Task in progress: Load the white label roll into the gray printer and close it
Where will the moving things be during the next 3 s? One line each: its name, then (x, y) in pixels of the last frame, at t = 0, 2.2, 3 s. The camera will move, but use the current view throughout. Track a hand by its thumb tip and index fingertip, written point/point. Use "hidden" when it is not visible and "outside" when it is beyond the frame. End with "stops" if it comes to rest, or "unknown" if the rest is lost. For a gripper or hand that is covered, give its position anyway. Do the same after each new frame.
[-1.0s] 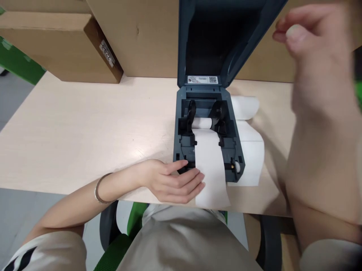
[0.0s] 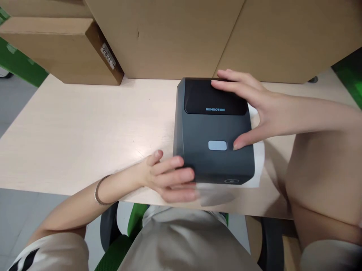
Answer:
gray label printer's hinged lid: (216, 128) (221, 29) (221, 16)
left hand: (188, 185)/(197, 183) (191, 190)/(200, 135) (191, 190)/(199, 135)
right hand: (235, 148)/(213, 81) (246, 69)/outside (240, 76)/(241, 38)

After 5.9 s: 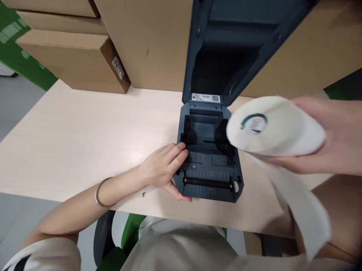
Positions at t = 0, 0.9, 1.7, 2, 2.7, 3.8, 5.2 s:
gray label printer's hinged lid: (229, 41) (229, 41) (229, 41) (229, 41) (245, 120) (217, 148) hidden
left hand: (189, 207)/(196, 151) (190, 207)/(194, 153) (191, 203)/(198, 154) (192, 188)/(196, 189) (187, 206)/(199, 248) (191, 196)/(191, 189) (186, 201)/(189, 174)

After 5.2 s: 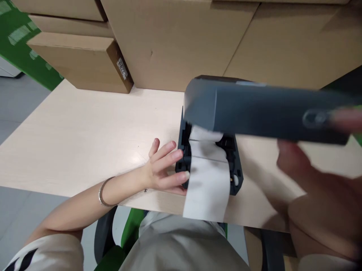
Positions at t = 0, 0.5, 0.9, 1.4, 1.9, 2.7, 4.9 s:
gray label printer's hinged lid: hidden (259, 52) (235, 47) (229, 49) stops
large white label roll: (206, 134) (206, 134) (206, 134) (205, 129) (205, 128) (266, 104) (245, 124)
left hand: (186, 196)/(190, 168) (191, 196)/(201, 146) (192, 196)/(200, 147) (193, 197)/(198, 147) (192, 199)/(197, 139) (194, 196)/(198, 142) (196, 198)/(194, 146)

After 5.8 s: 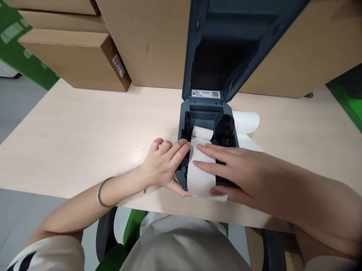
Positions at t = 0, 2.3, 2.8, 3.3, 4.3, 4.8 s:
gray label printer's hinged lid: (229, 41) hidden (237, 44) (218, 141) hidden hidden
left hand: (196, 198)/(194, 144) (194, 185)/(199, 187) (201, 187)/(213, 182) (199, 191)/(208, 170) (195, 197)/(189, 150) (202, 200)/(204, 143)

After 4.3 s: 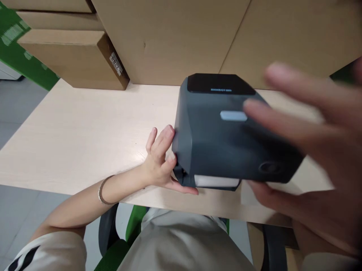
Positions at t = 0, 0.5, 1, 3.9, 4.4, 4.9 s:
large white label roll: (245, 117) (245, 117) (245, 117) (245, 117) (252, 118) (244, 105)
left hand: (193, 193)/(186, 145) (199, 195)/(200, 138) (199, 194)/(192, 147) (199, 194)/(191, 150) (200, 194)/(191, 151) (199, 195)/(186, 152)

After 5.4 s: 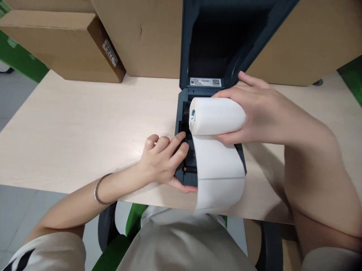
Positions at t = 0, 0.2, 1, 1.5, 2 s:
gray label printer's hinged lid: (223, 36) (223, 36) (223, 36) (223, 36) (226, 28)
large white label roll: (218, 116) (217, 116) (207, 118) stops
left hand: (200, 196)/(190, 148) (200, 196)/(188, 148) (197, 196)/(188, 145) (199, 191)/(198, 155) (195, 181)/(198, 185)
right hand: (217, 132)/(212, 106) (217, 134)/(212, 105) (191, 189)/(195, 149) unknown

